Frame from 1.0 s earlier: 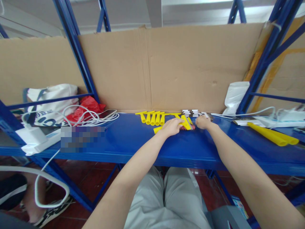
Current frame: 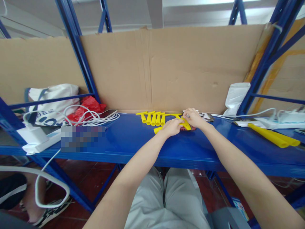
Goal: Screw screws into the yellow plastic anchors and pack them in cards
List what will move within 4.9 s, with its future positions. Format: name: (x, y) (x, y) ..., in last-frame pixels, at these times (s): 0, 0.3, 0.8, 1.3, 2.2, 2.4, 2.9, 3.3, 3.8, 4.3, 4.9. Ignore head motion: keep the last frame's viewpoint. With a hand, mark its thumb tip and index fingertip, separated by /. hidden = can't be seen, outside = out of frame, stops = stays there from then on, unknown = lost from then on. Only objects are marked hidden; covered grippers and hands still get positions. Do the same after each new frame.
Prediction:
yellow plastic T-shaped scraper: (182, 125) (182, 125) (181, 123) (181, 123) (167, 125) (167, 125) (167, 126) (175, 116) (167, 123) (170, 130) (170, 129)
left hand: (181, 125)/(184, 123) (181, 125)/(184, 123) (181, 124)/(184, 121) (181, 125)/(183, 116) (175, 122)/(178, 114) (175, 122)/(179, 115) (175, 122)/(179, 115) (176, 116)/(180, 109) (173, 115)/(172, 114) (177, 124)/(178, 121) (178, 123)/(178, 121)
right hand: (184, 116)/(182, 118) (184, 117)/(182, 119) (186, 117)/(184, 118) (185, 117)/(183, 119) (200, 123)/(199, 124) (202, 122)/(200, 124) (202, 121)/(201, 123) (202, 121)/(200, 122) (202, 122)/(199, 123) (185, 120)/(183, 121) (183, 120)/(182, 122)

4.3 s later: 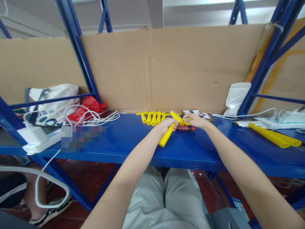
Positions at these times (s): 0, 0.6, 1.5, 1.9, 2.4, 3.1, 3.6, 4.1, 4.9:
red and black screwdriver: (183, 128) (183, 128) (183, 128) (183, 128) (183, 128) (184, 116) (193, 108) stops
left hand: (178, 124)/(178, 121) (178, 123)/(179, 121) (178, 122)/(179, 120) (177, 121)/(178, 118) (173, 120)/(173, 118) (170, 119)/(169, 117) stops
right hand: (185, 120)/(183, 121) (183, 120)/(183, 122) (182, 119)/(182, 120) (180, 117)/(181, 112) (185, 125)/(188, 127) (187, 111)/(192, 114) (200, 98)/(199, 101) stops

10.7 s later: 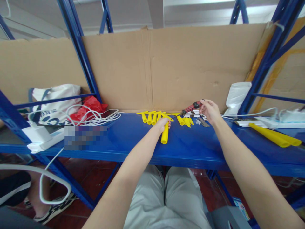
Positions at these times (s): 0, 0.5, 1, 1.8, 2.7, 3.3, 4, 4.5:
red and black screwdriver: (191, 108) (192, 108) (196, 111) (178, 127) stops
left hand: (170, 122)/(170, 119) (170, 121)/(170, 119) (170, 120)/(170, 118) (170, 117)/(170, 115) (173, 120)/(173, 113) (175, 121)/(175, 114) (176, 121)/(176, 114) (176, 121)/(177, 115)
right hand: (199, 99)/(202, 102) (199, 99)/(204, 104) (203, 97)/(208, 104) (184, 127)/(187, 129) (202, 124)/(197, 123) (200, 123)/(195, 123) (198, 123)/(196, 124) (193, 120)/(191, 121)

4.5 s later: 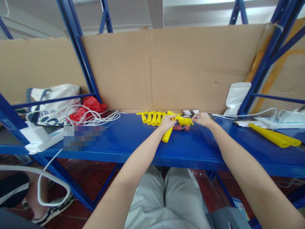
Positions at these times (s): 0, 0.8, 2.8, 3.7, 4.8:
left hand: (175, 121)/(177, 115) (178, 122)/(182, 116) (171, 123)/(173, 113) (171, 122)/(172, 112) (181, 125)/(182, 115)
right hand: (193, 120)/(191, 121) (183, 118)/(183, 119) (201, 122)/(199, 123) (202, 124)/(200, 125) (183, 116)/(187, 113)

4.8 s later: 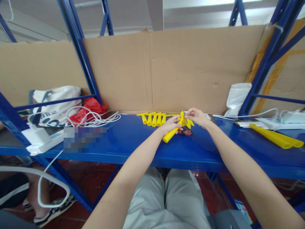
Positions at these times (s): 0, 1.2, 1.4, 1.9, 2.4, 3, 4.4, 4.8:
yellow plastic T-shaped scraper: (174, 130) (169, 124) (168, 124) (167, 124) (168, 126) (170, 128) stops
red and black screwdriver: (183, 132) (179, 131) (178, 130) (183, 117) (198, 107) (196, 107) stops
left hand: (182, 126)/(183, 116) (172, 119)/(169, 112) (170, 118)/(168, 112) (170, 118)/(166, 112) (171, 121)/(169, 115) (173, 124)/(170, 117) stops
right hand: (183, 117)/(188, 114) (184, 133)/(186, 133) (184, 136)/(186, 134) (189, 111)/(191, 112) (207, 96)/(210, 103) (205, 97)/(208, 103) (206, 97)/(208, 103) (202, 98)/(204, 101)

